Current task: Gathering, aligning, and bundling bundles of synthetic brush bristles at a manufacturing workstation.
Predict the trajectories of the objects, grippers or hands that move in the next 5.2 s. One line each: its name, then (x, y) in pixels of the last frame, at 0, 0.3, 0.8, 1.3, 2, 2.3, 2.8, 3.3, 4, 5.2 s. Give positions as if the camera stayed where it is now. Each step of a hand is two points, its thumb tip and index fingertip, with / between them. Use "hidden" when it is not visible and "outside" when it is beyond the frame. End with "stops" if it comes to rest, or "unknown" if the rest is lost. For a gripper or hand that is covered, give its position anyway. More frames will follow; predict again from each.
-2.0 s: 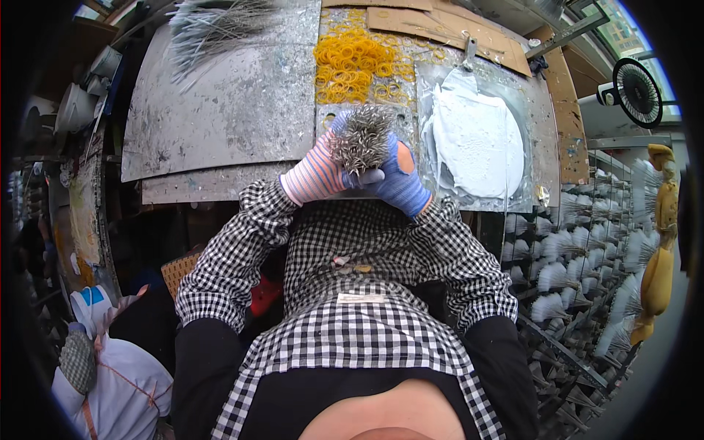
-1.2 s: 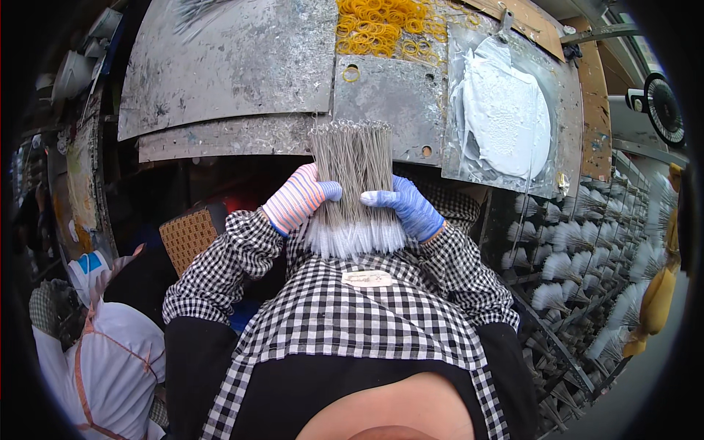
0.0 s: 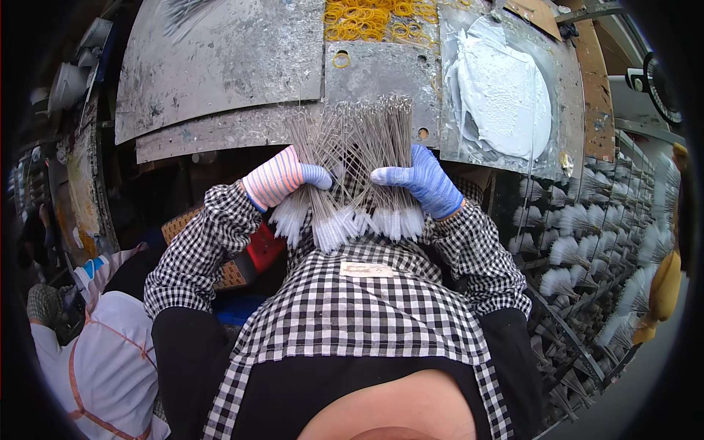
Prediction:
large bundle of wire brushes with white bristles: (368, 170) (362, 168) (389, 162) (432, 112) (381, 96) (401, 51) (383, 70) (371, 83) (366, 147) (369, 199)
small bundle of wire brushes with white bristles: hidden hidden (313, 150) (225, 42) (215, 36) stops
left hand: (335, 184)/(350, 157) (356, 172)/(352, 149) (334, 144)/(332, 137) (256, 45)/(255, 32) (399, 130)/(427, 49) (437, 83)/(434, 50) (431, 81)/(423, 46) (397, 131)/(393, 86) (365, 119)/(380, 91) (372, 180)/(381, 152)
right hand: (373, 177)/(364, 151) (354, 172)/(352, 146) (377, 164)/(369, 154) (395, 121)/(399, 98) (353, 124)/(356, 87) (475, 45)/outside (309, 121)/(294, 31) (361, 127)/(383, 76) (371, 128)/(369, 80) (368, 192)/(376, 137)

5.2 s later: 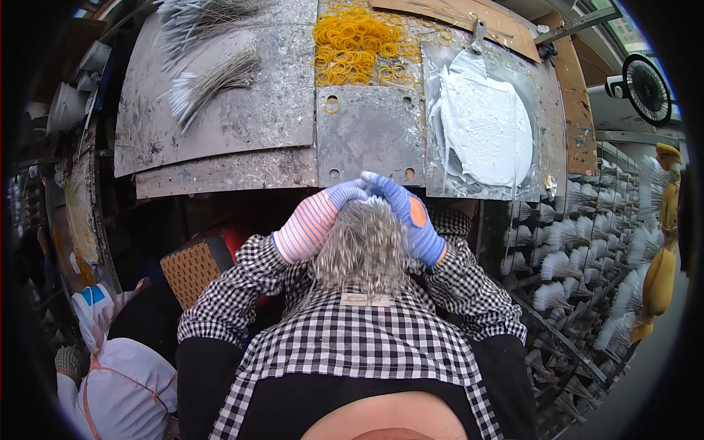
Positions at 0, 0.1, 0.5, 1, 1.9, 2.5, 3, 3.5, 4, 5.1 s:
large bundle of wire brushes with white bristles: (363, 236) (359, 195) (355, 186) (448, 174) (362, 194) (356, 191) (374, 212) (373, 107) hidden (311, 114)
left hand: (365, 219)/(373, 192) (364, 241)/(370, 213) (355, 229)/(353, 219) (251, 198)/(250, 199) (360, 232)/(376, 218) (368, 271)/(361, 217) (397, 283)/(434, 174) (397, 113)/(398, 82) (402, 129)/(410, 109) (360, 112)/(346, 96)
right hand: (361, 230)/(367, 178) (358, 248)/(362, 203) (355, 230)/(350, 225) (428, 234)/(427, 223) (343, 265)/(346, 207) (350, 255)/(345, 222) (353, 258)/(339, 218) (432, 98)/(438, 42) (241, 206)/(198, 102) (333, 171)/(344, 89)

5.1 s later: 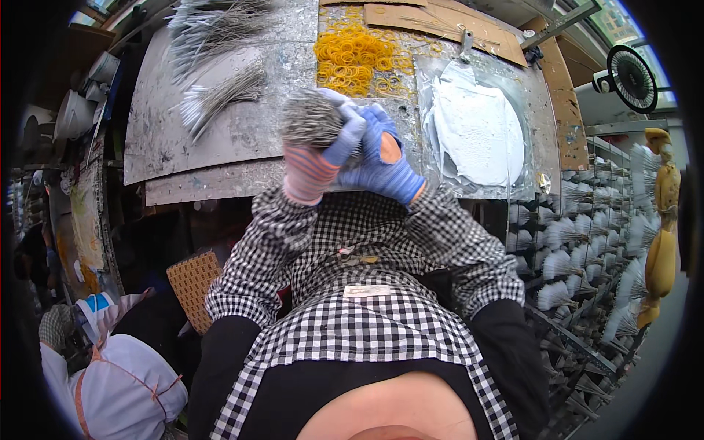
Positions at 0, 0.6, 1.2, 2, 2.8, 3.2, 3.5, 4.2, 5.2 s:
large bundle of wire brushes with white bristles: (316, 123) (335, 169) (362, 192) (364, 192) (366, 189) (371, 191) (358, 200) (376, 174) hidden
left hand: (359, 120)/(347, 106) (389, 183)/(382, 162) (370, 229)/(372, 223) (374, 218)/(386, 209) (367, 216)/(373, 215) (384, 216)/(386, 205) (384, 239)/(387, 201) (420, 198)/(427, 136) (388, 142)/(388, 120)
right hand: (336, 176)/(345, 101) (349, 200)/(387, 137) (359, 239)/(358, 242) (372, 231)/(352, 234) (364, 239)/(357, 234) (376, 230)/(356, 225) (357, 244)/(356, 225) (385, 211)/(383, 131) (271, 213)/(215, 117)

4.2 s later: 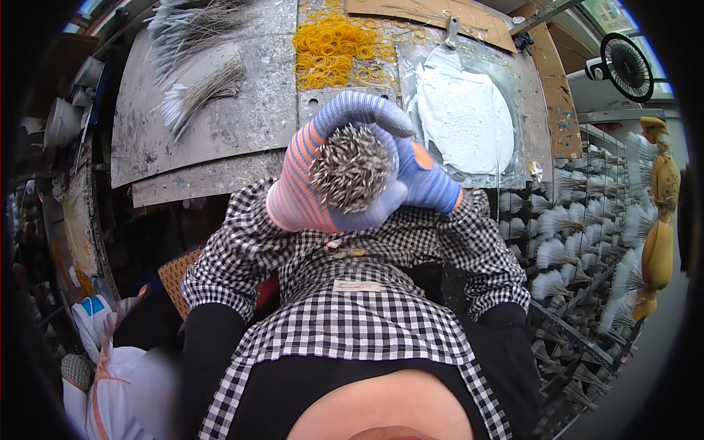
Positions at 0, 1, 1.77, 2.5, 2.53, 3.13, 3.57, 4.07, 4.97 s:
large bundle of wire brushes with white bristles: (352, 167) hidden (326, 109) (374, 127) (370, 127) (364, 98) hidden hidden (474, 128)
left hand: (396, 192)/(399, 126) (368, 132)/(367, 110) (366, 114)/(351, 97) (404, 126)/(389, 107) (404, 118)/(389, 99) (412, 114)/(417, 85) (399, 125)/(397, 109) (395, 127)/(397, 110) (507, 127)/(500, 114)
right hand: (366, 204)/(360, 122) (235, 219)/(177, 125) (322, 158)/(330, 90) (331, 137)/(347, 107) (332, 137)/(348, 107) (342, 127)/(354, 102) (344, 133)/(352, 98) (328, 128)/(348, 90) (443, 125)/(454, 111)

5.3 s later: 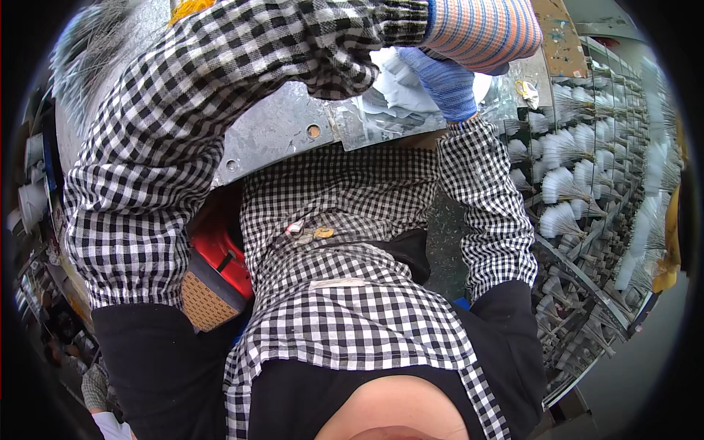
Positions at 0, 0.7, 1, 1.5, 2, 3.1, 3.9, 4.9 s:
large bundle of wire brushes with white bristles: hidden hidden hidden hidden hidden (212, 94) (135, 88) (220, 167)
yellow rubber band: hidden hidden hidden hidden hidden (257, 18) hidden (294, 161)
left hand: (482, 47)/(473, 30) (490, 48)/(481, 29) (490, 43)/(484, 3) (489, 32)/outside (456, 23)/outside (246, 113)/(244, 95) (177, 69)/(171, 72) (252, 174)/(253, 149)
right hand: (400, 58)/(407, 43) (404, 63)/(399, 45) (406, 66)/(400, 48) (406, 64)/(401, 46) (402, 74)/(406, 47) (264, 23)/(259, 11) (215, 29)/(200, 50) (200, 117)/(188, 72)

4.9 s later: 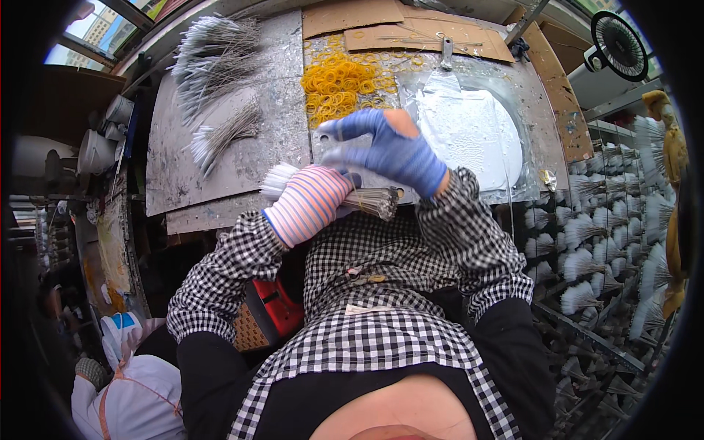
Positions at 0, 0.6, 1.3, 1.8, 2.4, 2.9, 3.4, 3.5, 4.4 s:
large bundle of wire brushes with white bristles: (330, 194) (284, 205) (279, 238) (275, 238) (283, 235) (262, 244) (223, 286) (216, 298) (198, 323)
yellow rubber band: (380, 203) hidden hidden hidden hidden hidden (203, 309) (196, 323) (200, 342)
left hand: (349, 205)/(356, 188) (307, 197)/(308, 170) (265, 241)/(281, 234) (266, 239)/(281, 235) (262, 241)/(278, 227) (241, 252)/(253, 234) (208, 294)/(217, 269) (204, 303)/(211, 284) (196, 307)/(185, 311)
right hand: (336, 155)/(331, 126) (268, 219)/(246, 174) (341, 186)/(341, 181) unknown

